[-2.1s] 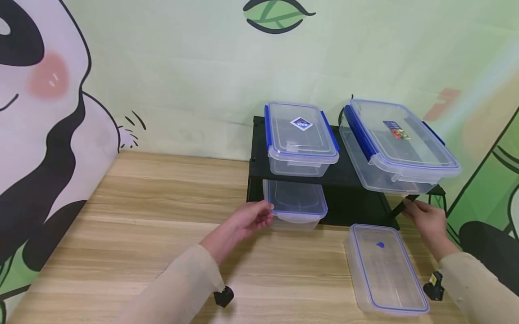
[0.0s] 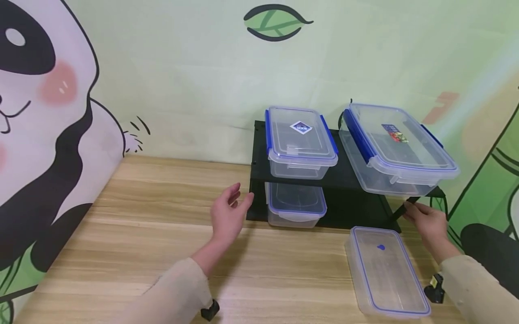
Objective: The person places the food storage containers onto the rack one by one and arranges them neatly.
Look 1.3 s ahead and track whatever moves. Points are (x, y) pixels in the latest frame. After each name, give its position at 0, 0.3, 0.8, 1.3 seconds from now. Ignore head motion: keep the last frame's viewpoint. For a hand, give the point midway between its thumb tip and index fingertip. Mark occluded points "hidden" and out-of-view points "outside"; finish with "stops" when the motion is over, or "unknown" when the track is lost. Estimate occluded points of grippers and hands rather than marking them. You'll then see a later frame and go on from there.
left hand: (245, 187) (248, 184) (253, 179) (253, 178)

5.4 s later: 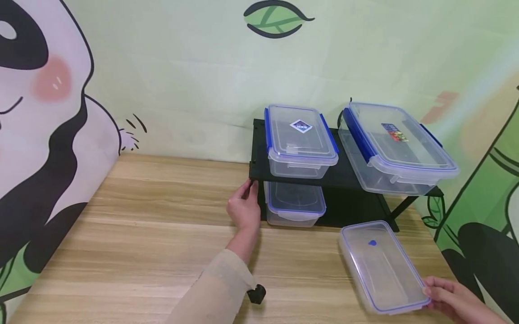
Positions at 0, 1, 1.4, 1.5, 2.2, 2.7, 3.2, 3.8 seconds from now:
long clear container with blue heart on lid: (383, 267) (381, 255) (383, 245) (380, 237) (363, 219) (356, 209) (354, 206) hidden
right hand: (401, 277) (399, 273) (401, 263) (396, 254) (379, 228) (371, 218) (368, 214) unknown

